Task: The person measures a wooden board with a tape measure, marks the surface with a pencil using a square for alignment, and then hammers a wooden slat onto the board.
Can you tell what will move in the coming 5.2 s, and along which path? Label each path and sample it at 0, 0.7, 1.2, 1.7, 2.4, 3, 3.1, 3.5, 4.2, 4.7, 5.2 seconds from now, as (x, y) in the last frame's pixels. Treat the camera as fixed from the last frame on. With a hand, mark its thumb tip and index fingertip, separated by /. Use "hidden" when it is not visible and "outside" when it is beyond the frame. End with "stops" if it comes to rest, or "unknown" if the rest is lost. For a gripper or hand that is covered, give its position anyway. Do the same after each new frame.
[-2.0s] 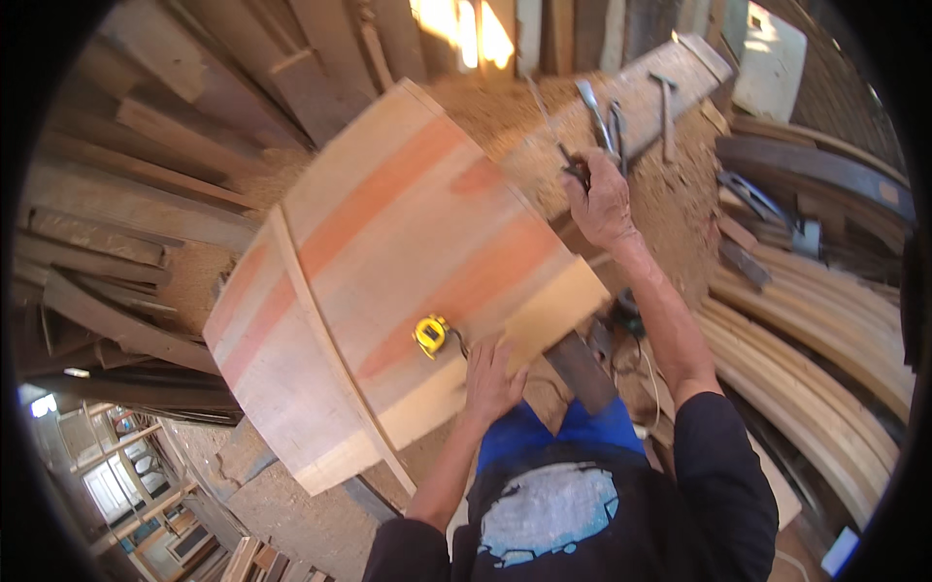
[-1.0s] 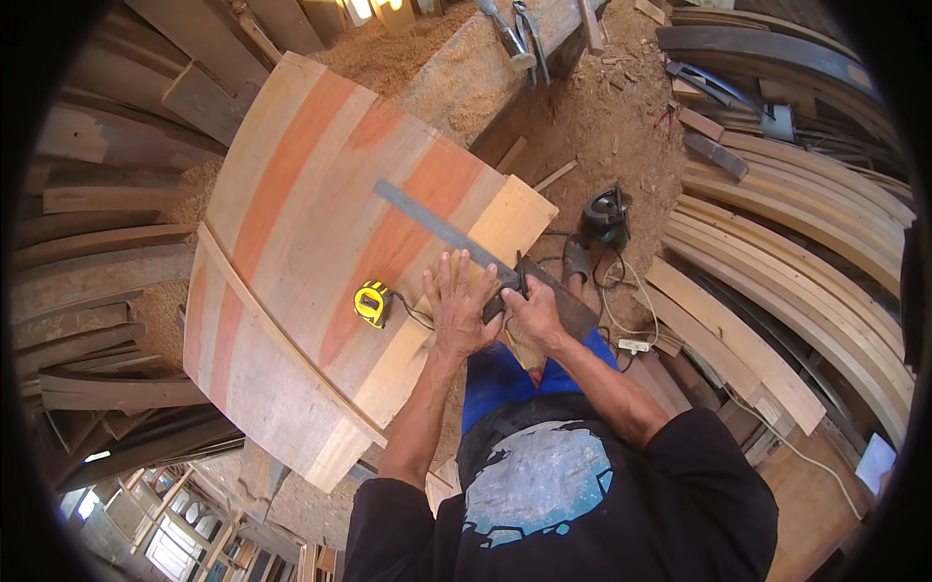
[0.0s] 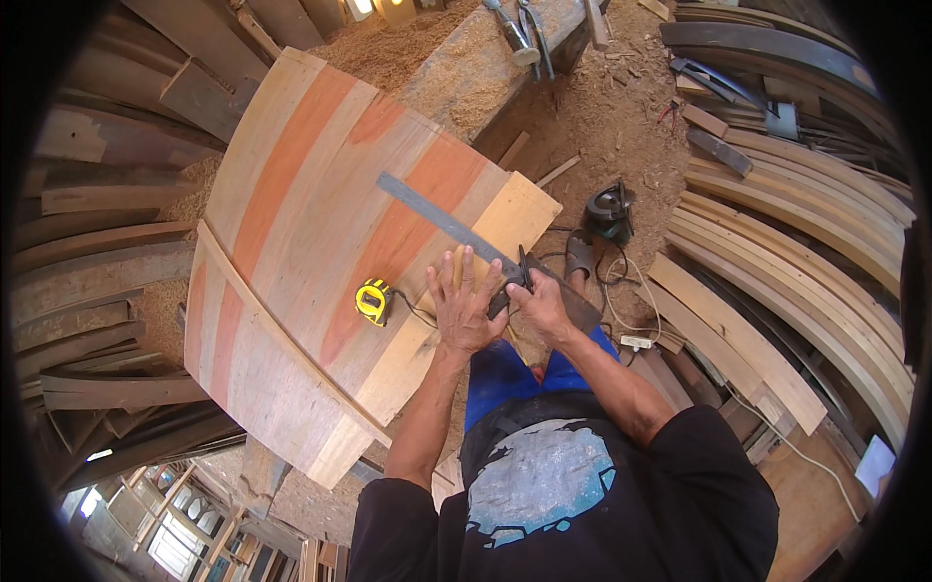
metal try square: (454, 228) (456, 226) (454, 227) (455, 226) (369, 193) (310, 177) (292, 159) (264, 127) (271, 116) (271, 116) (281, 118)
black pencil: (524, 266) (589, 250) (545, 271) (554, 274) (627, 148) (426, 167) (396, 154) (324, 130) (309, 132) (309, 132) (311, 97)
left hand: (502, 308)/(499, 261) (503, 312)/(501, 261) (503, 311)/(501, 261) (503, 310)/(501, 262) (342, 283)/(319, 268) (269, 188)/(257, 165) (253, 173)/(243, 151) (255, 137)/(251, 117) (279, 132)/(273, 111) stops
right hand: (508, 286)/(507, 283) (559, 255)/(555, 253) (536, 272)/(533, 260) (546, 275)/(544, 274) (619, 151)/(616, 160) (437, 178)/(442, 169) (407, 166)/(411, 156) (330, 139)/(329, 125) (314, 138)/(309, 122) (314, 136)/(310, 122) (303, 110)/(301, 102)

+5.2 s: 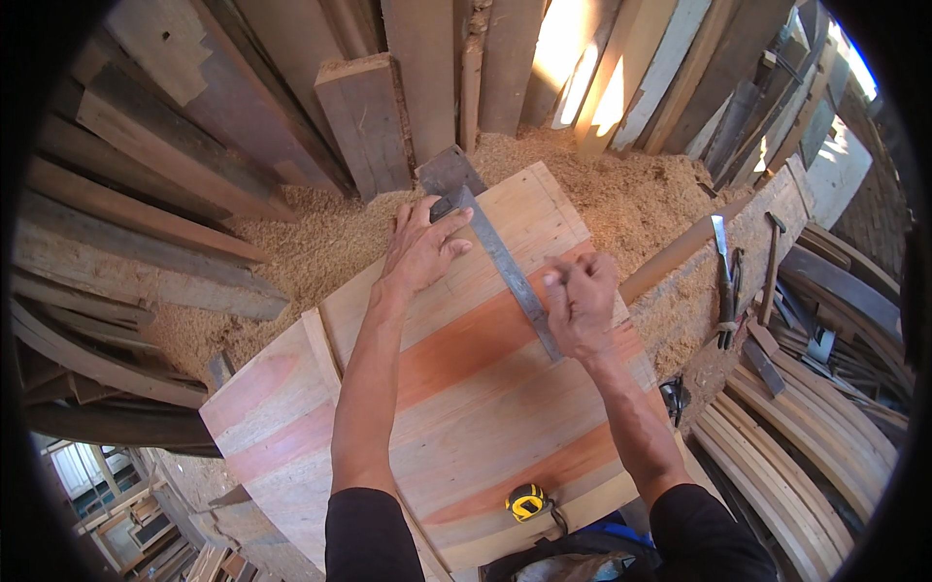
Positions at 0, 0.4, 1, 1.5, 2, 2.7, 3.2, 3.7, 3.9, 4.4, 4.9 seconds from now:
metal try square: (502, 259) (505, 260) (504, 259) (499, 256) (680, 324) (760, 235) (764, 243) stops
black pencil: (562, 271) (522, 216) (521, 222) (615, 313) hidden hidden hidden (556, 467) (562, 456) hidden hidden
yellow tape measure: (526, 502) (526, 502) (526, 502) (526, 502) (526, 502) (526, 502) (526, 502) (519, 498) (516, 497) (609, 533) (660, 513)
left hand: (468, 246)/(466, 217) (469, 246)/(468, 215) (468, 247)/(468, 215) (430, 228)/(416, 194) (596, 404)/(585, 369) (519, 380)/(490, 350) (510, 381)/(486, 352) (524, 374)/(502, 345) (507, 405)/(484, 375) (585, 512)/(595, 497) (627, 502)/(634, 491)
right hand: (545, 280)/(546, 265) (512, 215)/(508, 203) (508, 224)/(499, 210) (598, 312)/(584, 306) (624, 370)/(632, 350) (731, 266)/(733, 258) (629, 415)/(637, 407) (511, 493)/(505, 471) (522, 479)/(515, 464) (607, 528)/(606, 498) (649, 517)/(647, 481)

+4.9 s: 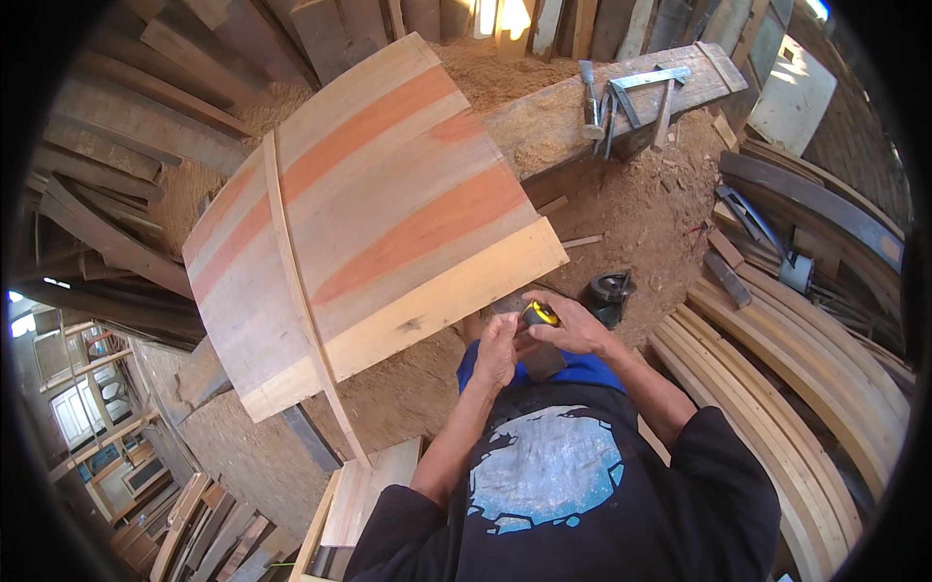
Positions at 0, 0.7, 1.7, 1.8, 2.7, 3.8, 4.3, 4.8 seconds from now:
yellow tape measure: (539, 316) (542, 330) (548, 313) (549, 312) (592, 242) stops
left hand: (511, 315)/(526, 314) (535, 320)/(526, 317) (537, 319)/(537, 307) (538, 317)/(537, 307) (478, 298)/(475, 295) (472, 303)/(470, 298) stops
right hand: (533, 331)/(534, 295) (528, 346)/(542, 292) (540, 326)/(550, 303) (543, 323)/(549, 301) (576, 251)/(587, 231) (576, 253)/(588, 237) stops

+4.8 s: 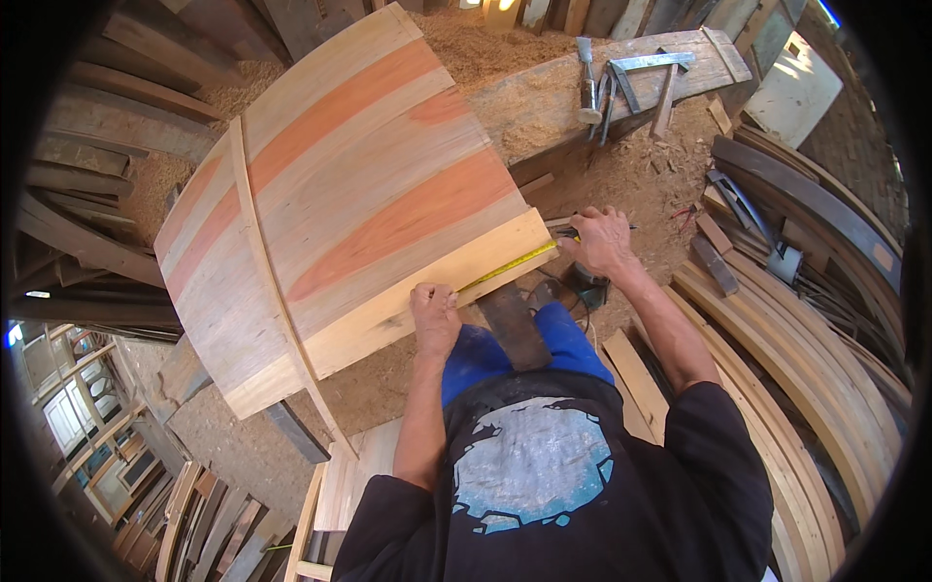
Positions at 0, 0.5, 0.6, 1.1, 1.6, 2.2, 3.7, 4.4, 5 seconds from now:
yellow tape measure: (578, 236) (576, 236) (571, 231) (498, 65) outside outside outside stops
left hand: (452, 296)/(451, 294) (453, 297)/(453, 293) (449, 297)/(449, 293) (354, 138)/(355, 137) (312, 70)/(311, 69) (318, 62)/(316, 61) stops
right hand: (562, 243)/(575, 227) (565, 245)/(577, 227) (559, 239)/(572, 220) (497, 82)/(512, 71) (433, 3)/outside stops

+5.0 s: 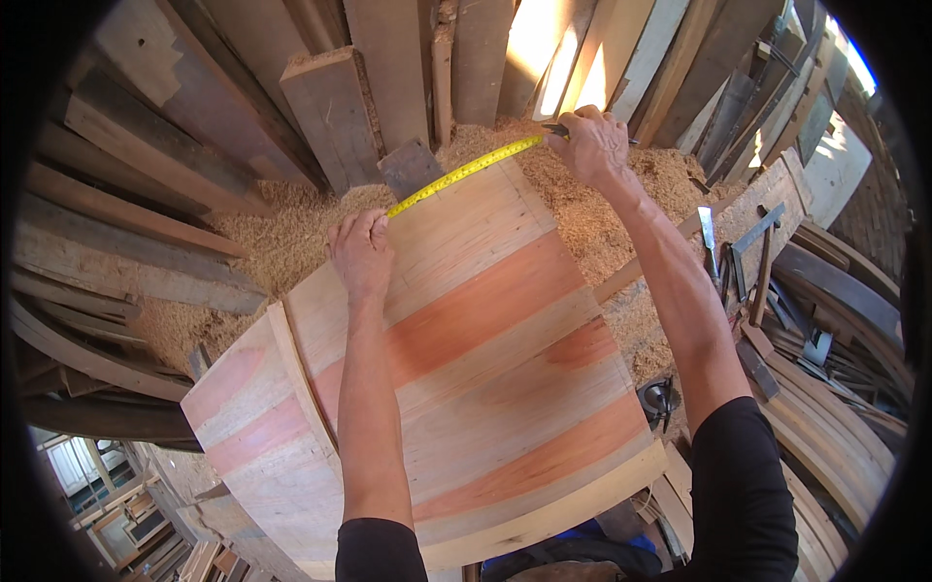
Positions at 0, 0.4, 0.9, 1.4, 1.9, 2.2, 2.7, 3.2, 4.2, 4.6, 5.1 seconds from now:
yellow tape measure: (564, 132) (567, 134) (665, 289) (669, 312) stops
long thin wooden slat: (319, 428) (319, 428) (319, 428) (353, 454) (363, 386) (429, 342) (501, 342) (510, 351) (480, 359) stops
left hand: (383, 220)/(382, 215) (384, 220)/(373, 206) (386, 222)/(353, 201) (379, 486)/(346, 481) (377, 406)/(359, 402) (411, 299)/(398, 297) (476, 296)/(421, 269) (495, 301)/(446, 262) (463, 261)/(411, 231) (462, 266)/(411, 234) (480, 271)/(415, 228)
right hand: (549, 139)/(564, 132) (551, 144)/(567, 135) (646, 286)/(671, 264) (672, 267)/(684, 247) (635, 381)/(645, 364) (530, 502)/(532, 478) (586, 505)/(601, 483) (587, 510)/(605, 491) (589, 511)/(589, 504) (599, 507)/(595, 502) (603, 501)/(600, 498)

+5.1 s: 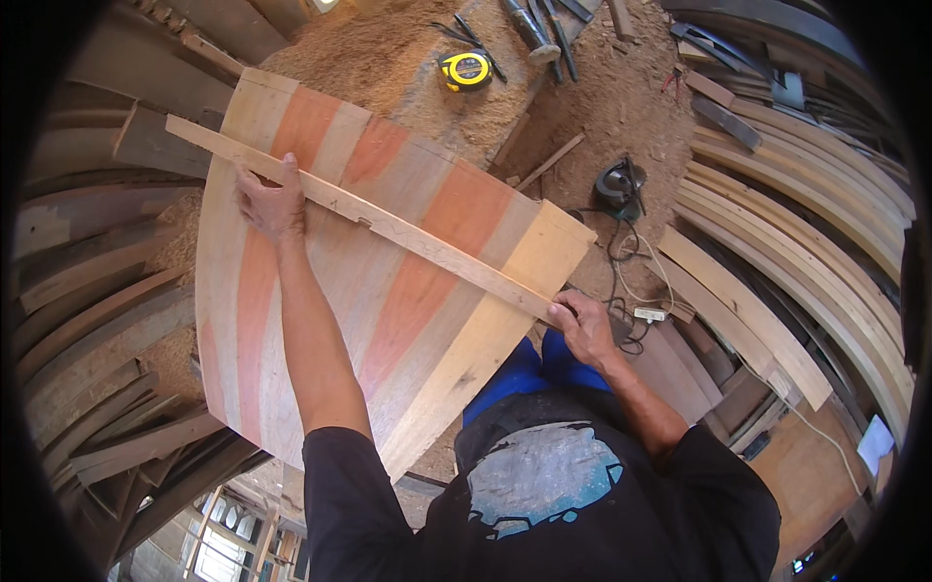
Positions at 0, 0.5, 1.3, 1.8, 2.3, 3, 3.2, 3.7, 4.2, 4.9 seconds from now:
long thin wooden slat: (370, 217) (355, 208) (372, 217) (369, 217) (368, 217) (370, 218) (370, 218) (369, 218) (370, 215) (356, 204)

